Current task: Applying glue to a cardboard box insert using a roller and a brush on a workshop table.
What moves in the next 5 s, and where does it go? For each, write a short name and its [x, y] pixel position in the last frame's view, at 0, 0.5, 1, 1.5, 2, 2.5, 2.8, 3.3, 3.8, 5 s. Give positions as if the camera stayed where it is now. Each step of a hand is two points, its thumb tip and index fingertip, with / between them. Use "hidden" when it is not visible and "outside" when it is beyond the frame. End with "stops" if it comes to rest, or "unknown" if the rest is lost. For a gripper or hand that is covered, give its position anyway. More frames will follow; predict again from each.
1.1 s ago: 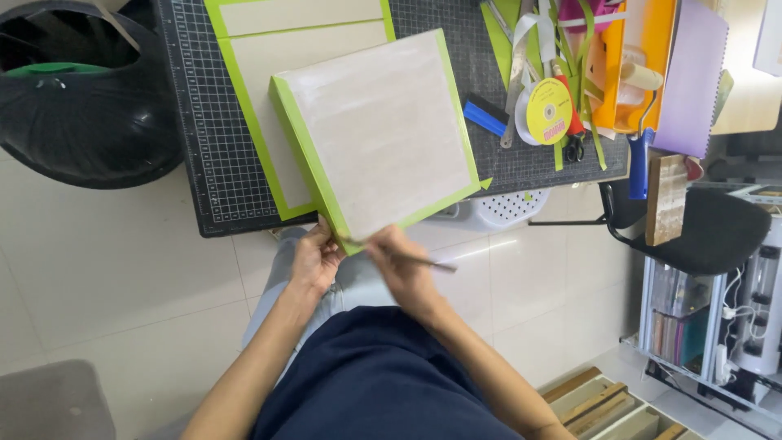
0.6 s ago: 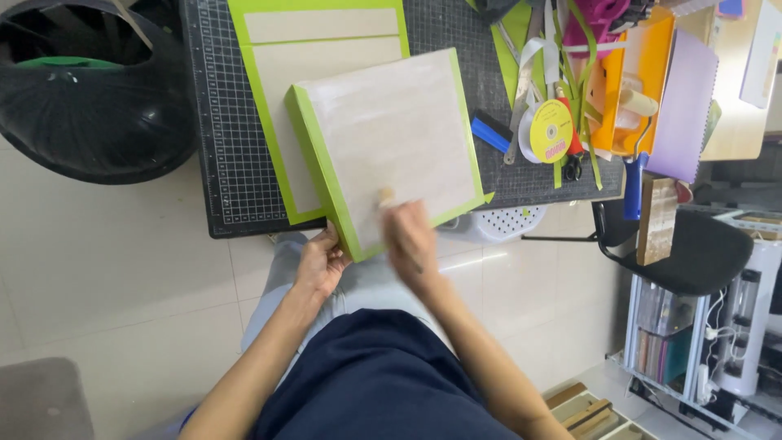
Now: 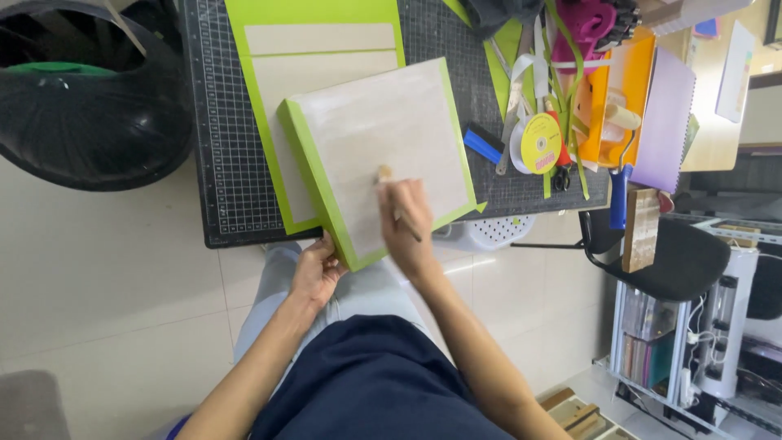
green-edged cardboard box insert: [379, 161] [383, 165] [386, 165] [387, 167] [385, 166] [376, 162] [374, 163] [378, 159] [378, 154] [328, 165]
dark-handled glue brush: [400, 208] [454, 161] [493, 128] [450, 114] [402, 122] [362, 133] [377, 107] [361, 148] [414, 209] [642, 162]
left hand: [330, 229]/[338, 237] [330, 234]/[337, 240] [333, 235]/[339, 237] [332, 235]/[340, 237] [330, 230]/[340, 235] [327, 235]/[336, 237] [325, 241]/[332, 242] [326, 233]/[333, 233] [325, 231]/[333, 233] [312, 252]/[315, 232]
right hand: [389, 190]/[386, 198] [456, 149]/[447, 155] [473, 119]/[464, 130] [431, 108]/[427, 117] [382, 120]/[380, 128] [341, 123]/[342, 126] [350, 103]/[352, 100] [343, 148]/[355, 150] [394, 209]/[408, 213] [639, 143]/[633, 152]

